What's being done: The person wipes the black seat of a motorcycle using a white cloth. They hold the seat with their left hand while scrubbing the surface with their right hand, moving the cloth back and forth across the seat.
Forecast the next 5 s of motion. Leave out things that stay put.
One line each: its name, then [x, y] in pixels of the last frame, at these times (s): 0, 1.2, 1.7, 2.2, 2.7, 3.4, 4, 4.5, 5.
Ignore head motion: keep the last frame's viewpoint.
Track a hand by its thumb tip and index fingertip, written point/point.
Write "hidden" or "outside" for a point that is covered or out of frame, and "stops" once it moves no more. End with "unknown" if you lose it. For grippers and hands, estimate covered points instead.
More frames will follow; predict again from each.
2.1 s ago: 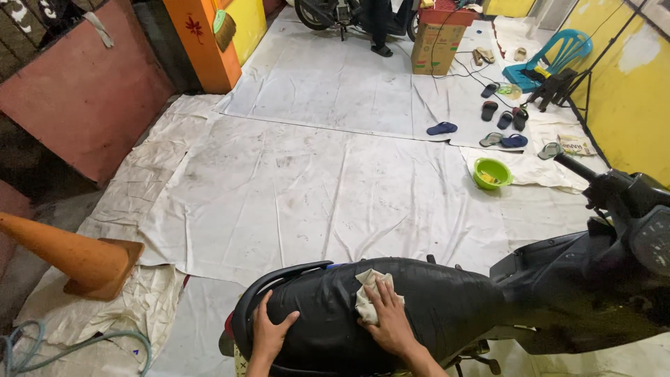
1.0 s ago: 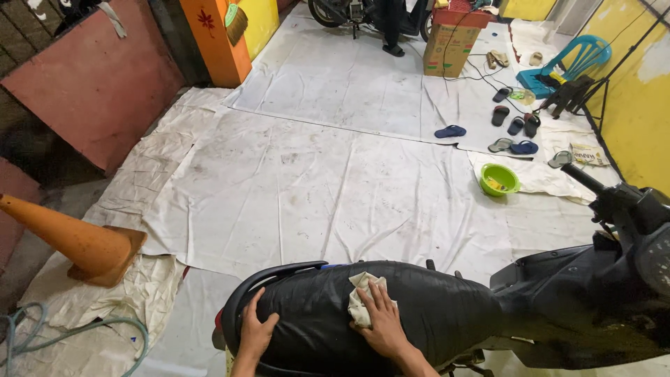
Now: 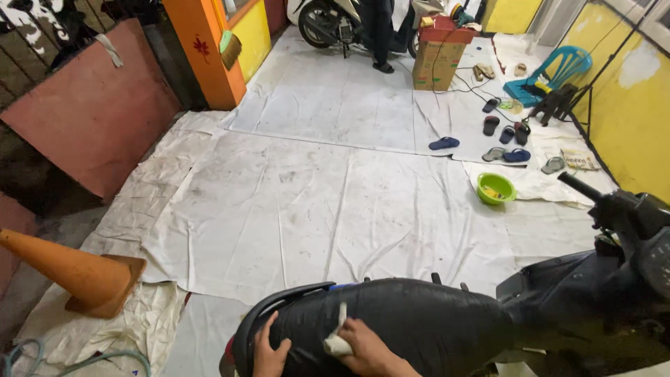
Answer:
white cloth: [337, 339] [429, 289] [307, 343] [366, 309] [396, 282] [384, 285] outside [343, 343] [361, 304]
right hand: [342, 356]/[333, 343] [433, 295]/[431, 270] [330, 375]/[308, 358] [361, 322]/[372, 298] [396, 289]/[399, 276] [380, 292]/[385, 277] outside/[302, 373] outside/[329, 340] [362, 308]/[367, 287]

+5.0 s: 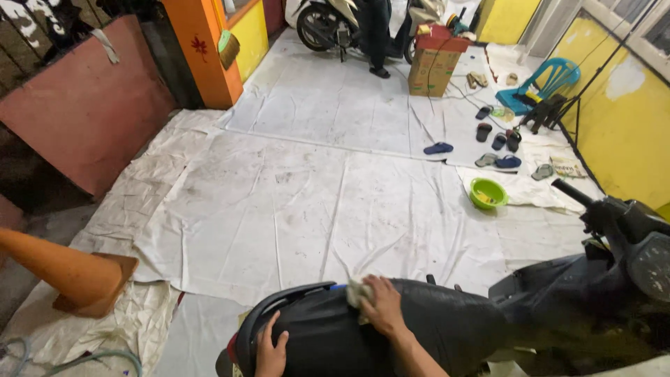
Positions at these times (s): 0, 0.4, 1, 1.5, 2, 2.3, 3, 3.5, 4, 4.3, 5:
white cloth: [359, 295] [353, 288] [395, 290] [439, 269] [315, 296] [317, 297] [459, 264] [362, 283] [324, 285] [295, 319] [339, 301]
left hand: [286, 331]/[280, 314] [282, 330]/[276, 313] [279, 322]/[278, 314] [288, 325]/[280, 310] [281, 316]/[276, 312] [284, 315]/[278, 308] [278, 316]/[272, 312] [280, 320]/[271, 311] [271, 310]/[275, 309] [262, 310]/[275, 308] [264, 310]/[277, 310]
right hand: [360, 299]/[365, 279] [361, 285]/[360, 278] [399, 288]/[397, 278] [444, 270]/[444, 262] [328, 305]/[317, 300] [326, 297]/[319, 285] [465, 264]/[461, 255] [370, 283]/[363, 279] [335, 284]/[332, 282] [294, 337]/[288, 328] [346, 315]/[340, 302]

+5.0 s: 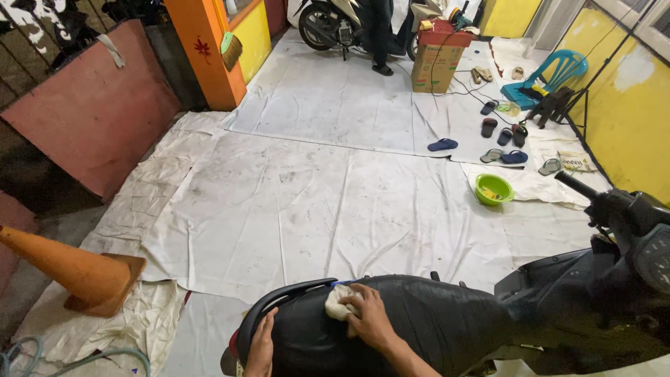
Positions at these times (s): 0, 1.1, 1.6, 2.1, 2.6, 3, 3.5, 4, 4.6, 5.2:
white cloth: [340, 302] [338, 281] [341, 329] [359, 314] [315, 336] [397, 311] [287, 359] [311, 326] [385, 304] [413, 285]
left hand: [266, 310]/[279, 310] [275, 311]/[280, 307] [273, 312]/[278, 309] [273, 311]/[278, 309] [279, 315]/[281, 308] [278, 318]/[279, 311] [279, 316]/[281, 309] [284, 321]/[278, 312] [292, 324]/[277, 315] [293, 321]/[280, 314]
right hand: [347, 316]/[341, 302] [340, 284]/[344, 278] [345, 327]/[339, 316] [354, 333]/[356, 306] [324, 358]/[318, 329] [395, 320]/[404, 296] [293, 374]/[281, 358] [315, 341]/[303, 322] [383, 317]/[387, 294] [404, 290]/[417, 269]

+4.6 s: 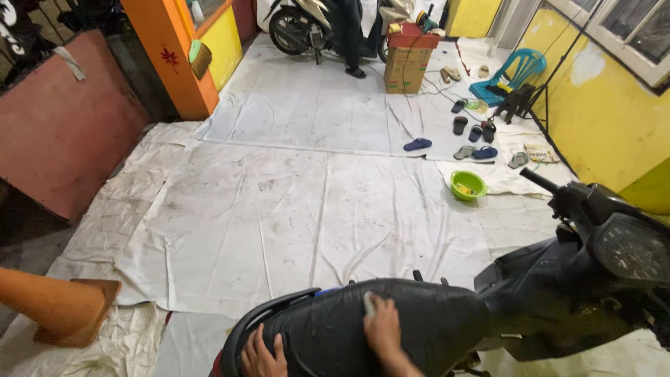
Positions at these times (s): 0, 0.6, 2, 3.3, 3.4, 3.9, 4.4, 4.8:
white cloth: [370, 305] [395, 283] [318, 332] [362, 313] [384, 298] [297, 350] [343, 289] [293, 348]
left hand: [279, 334]/[263, 327] [280, 331]/[266, 325] [279, 331]/[263, 324] [272, 333]/[260, 326] [272, 329]/[263, 326] [259, 334]/[257, 326] [266, 334]/[260, 323] [259, 329]/[266, 321]
right hand: [368, 318]/[370, 295] [387, 289]/[398, 268] [330, 335]/[320, 318] [367, 320]/[356, 311] [390, 309]/[382, 293] [312, 352]/[292, 350] [352, 289]/[347, 285] [302, 355]/[291, 343]

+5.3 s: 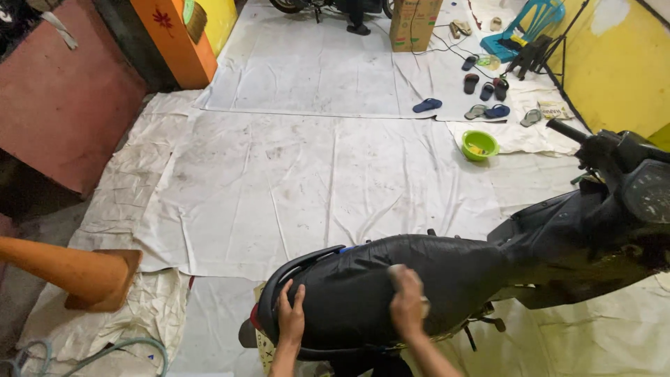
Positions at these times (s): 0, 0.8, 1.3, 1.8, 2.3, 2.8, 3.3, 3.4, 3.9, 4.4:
white cloth: [398, 278] [339, 303] [387, 254] [359, 290] [339, 303] [402, 232] [364, 275] [398, 243] [318, 306] [413, 226]
left hand: [301, 287]/[293, 281] [299, 294]/[291, 286] [294, 292]/[293, 286] [306, 293]/[293, 285] [295, 302]/[294, 283] [303, 296]/[298, 282] [291, 291]/[300, 285] stops
right hand: [404, 289]/[395, 269] [349, 289]/[339, 289] [397, 256]/[397, 242] [370, 277]/[359, 273] [339, 327]/[321, 307] [400, 243]/[401, 228] [376, 265]/[367, 256] [407, 236]/[403, 232] [329, 317]/[319, 307] [411, 234]/[407, 230]

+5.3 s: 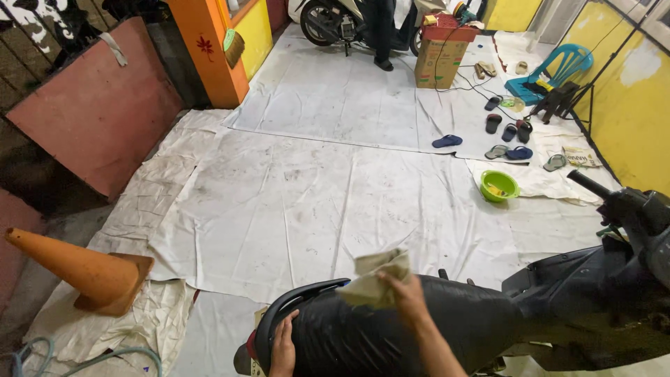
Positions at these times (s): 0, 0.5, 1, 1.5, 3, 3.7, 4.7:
white cloth: [375, 279] [376, 282] [374, 279] [378, 276] [334, 299] [395, 273] [400, 268]
right hand: [381, 273]/[382, 268] [360, 295]/[359, 279] [369, 291]/[383, 272] [378, 285]/[380, 273] [339, 315]/[330, 304] [392, 285]/[384, 275] [400, 275]/[397, 271]

